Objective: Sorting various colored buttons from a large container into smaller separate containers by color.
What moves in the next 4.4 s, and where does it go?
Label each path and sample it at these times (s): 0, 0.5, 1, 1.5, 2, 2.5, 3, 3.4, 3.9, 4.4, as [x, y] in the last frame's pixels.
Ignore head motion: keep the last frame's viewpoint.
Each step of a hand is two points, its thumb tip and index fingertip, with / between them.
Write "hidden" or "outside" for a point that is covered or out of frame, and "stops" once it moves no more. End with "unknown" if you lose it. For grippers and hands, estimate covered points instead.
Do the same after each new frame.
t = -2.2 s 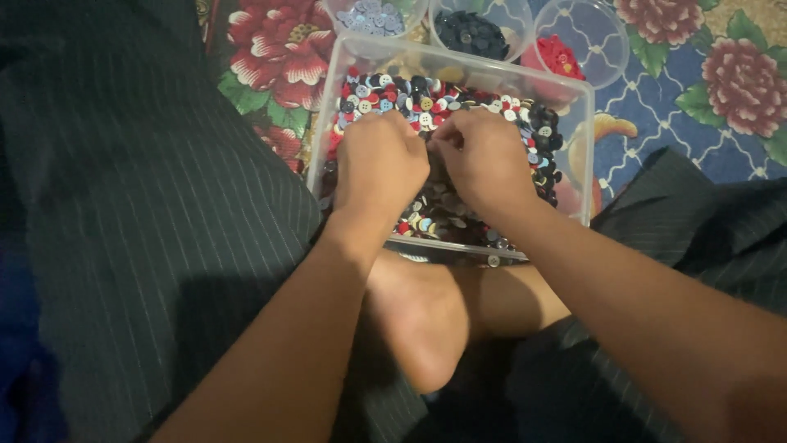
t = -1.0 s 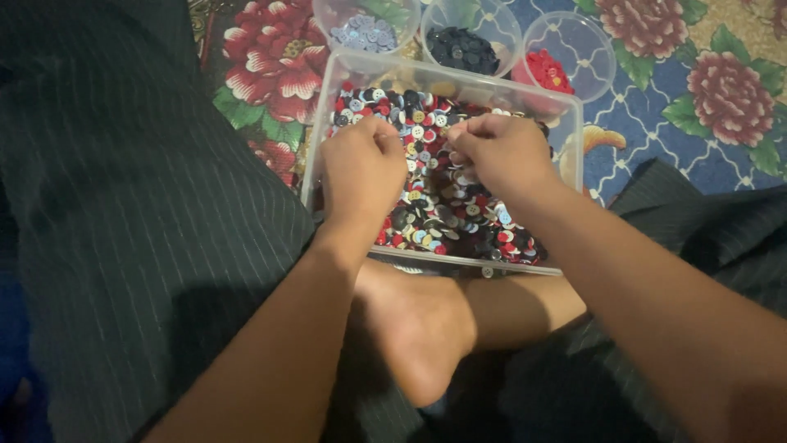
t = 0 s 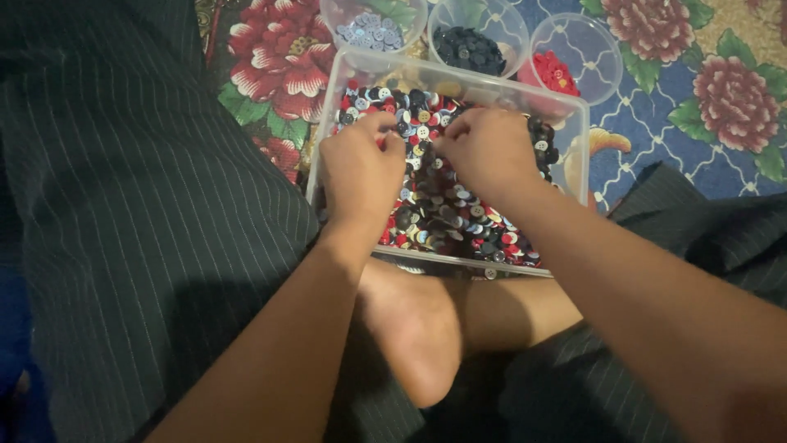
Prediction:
bunch of red buttons: [471, 159] [455, 152] [486, 172] [524, 196] [517, 199] [515, 201] [525, 194] [519, 180] [514, 164] hidden
left hand: [389, 139]/[394, 129] [398, 143]/[406, 144] [440, 156]/[449, 156] [445, 165]/[450, 165] [458, 171]/[452, 169] [452, 162]/[452, 162] [454, 156]/[449, 158] [427, 150]/[438, 151] [434, 156]/[439, 141] [454, 184]/[452, 178]
right hand: [439, 146]/[447, 141] [444, 158]/[448, 153] [473, 154]/[475, 155] [517, 176]/[506, 175] [516, 182]/[502, 182] [517, 184]/[502, 183] [524, 158]/[512, 172] [476, 158]/[486, 154] [495, 143]/[501, 145] [479, 176]/[484, 165]

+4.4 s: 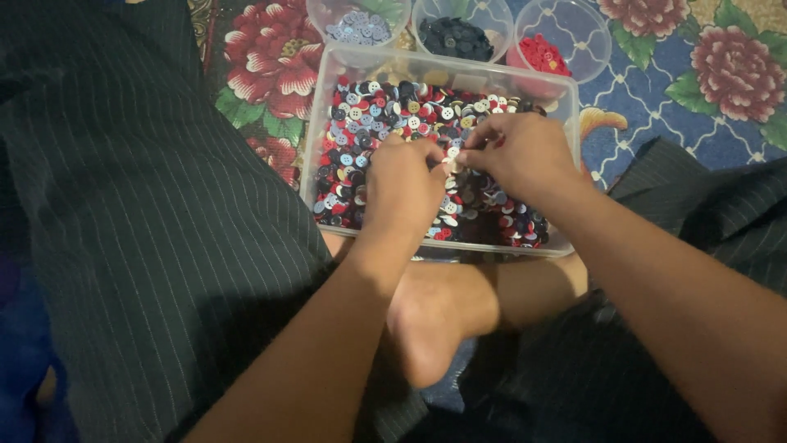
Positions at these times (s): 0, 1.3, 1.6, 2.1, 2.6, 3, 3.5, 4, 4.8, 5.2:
bunch of red buttons: hidden [459, 150] [484, 148] [498, 169] [485, 174] [464, 152] [475, 153] [487, 155] [481, 168] [465, 157]
bunch of red buttons: hidden [401, 147] hidden hidden hidden [389, 151] hidden hidden [381, 148] [381, 149]
left hand: [442, 169]/[441, 165] [411, 146]/[410, 149] [431, 148]/[421, 144] [433, 144]/[425, 148] [413, 150]/[407, 153] [413, 151]/[404, 153] [420, 166]/[414, 165] [411, 165]/[411, 169] [399, 133]/[393, 145] [383, 123]/[398, 145]
right hand: [468, 161]/[472, 150] [443, 153]/[439, 151] [472, 122]/[458, 130] [492, 147]/[479, 148] [475, 127]/[470, 150] [458, 162]/[440, 160] [450, 158]/[431, 165] [469, 132]/[460, 130] [475, 144]/[464, 157] [437, 148]/[442, 145]

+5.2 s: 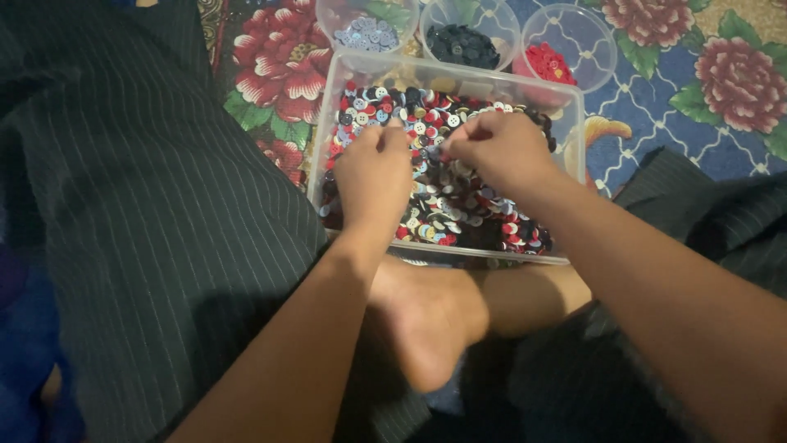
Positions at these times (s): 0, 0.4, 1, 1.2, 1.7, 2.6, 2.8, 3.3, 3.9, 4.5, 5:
left hand: [394, 128]/[408, 150] [418, 148]/[406, 148] [421, 151]/[403, 160] [426, 148]/[403, 158] [400, 150]/[407, 156] [418, 162]/[407, 168] [424, 147]/[410, 165] [399, 141]/[406, 156] [391, 140]/[401, 155] [412, 125]/[412, 176] [427, 122]/[414, 173]
right hand: [447, 154]/[452, 151] [451, 164]/[447, 159] [452, 156]/[454, 155] [448, 170]/[446, 161] [474, 154]/[481, 146] [439, 148]/[447, 140] [434, 143]/[441, 141] [448, 146]/[454, 147] [434, 154]/[441, 152] [481, 119]/[485, 126] [565, 30]/[567, 30]

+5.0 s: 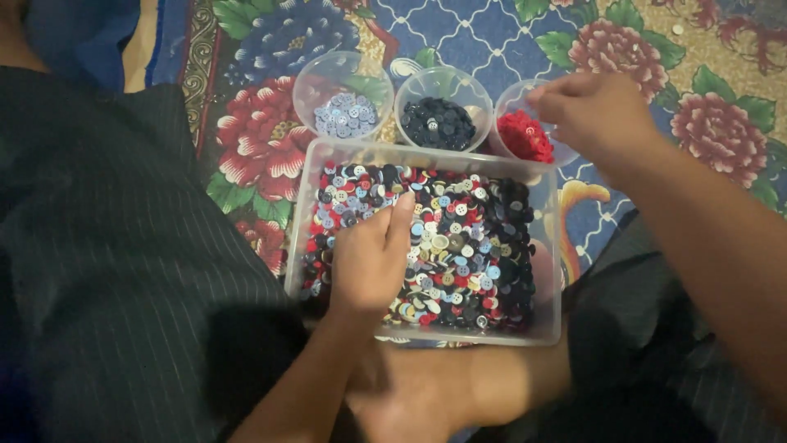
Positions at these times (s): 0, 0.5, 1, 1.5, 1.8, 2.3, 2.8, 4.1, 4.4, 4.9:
left hand: [406, 204]/[396, 249] [545, 74]/[555, 117] [530, 88]/[504, 75] [528, 110]/[522, 96] [465, 225]/[440, 249] [429, 262]/[433, 237] [431, 264]/[436, 235] [424, 244]/[428, 224] [422, 238]/[430, 232] [452, 273]/[449, 251]
right hand: [538, 104]/[541, 99] [587, 160]/[583, 132] [561, 137]/[580, 61] [564, 131]/[569, 106] [515, 220]/[511, 203] [474, 245]/[467, 206] [471, 223]/[493, 184] [472, 255]/[463, 229] [474, 238]/[462, 221] [473, 245]/[466, 228]

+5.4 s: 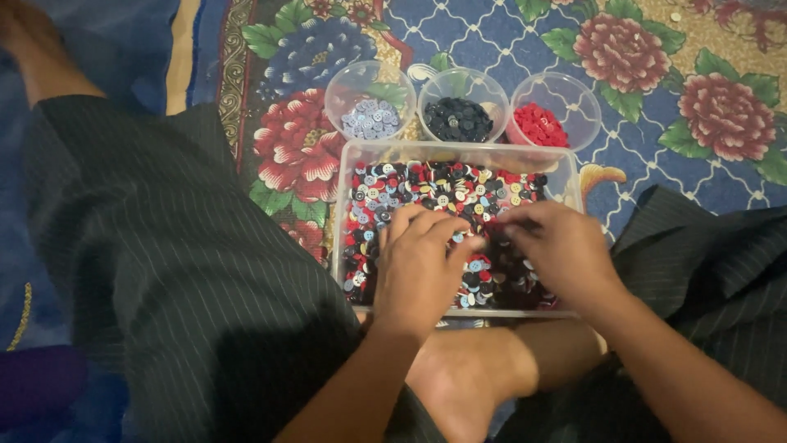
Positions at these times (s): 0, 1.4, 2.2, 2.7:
left hand: [480, 244]/[467, 229] [440, 223]/[438, 214] [433, 225]/[435, 219] [428, 224]/[440, 217]
right hand: [513, 238]/[501, 225] [509, 230]/[507, 207] [488, 214]/[497, 218] [504, 206]/[500, 196]

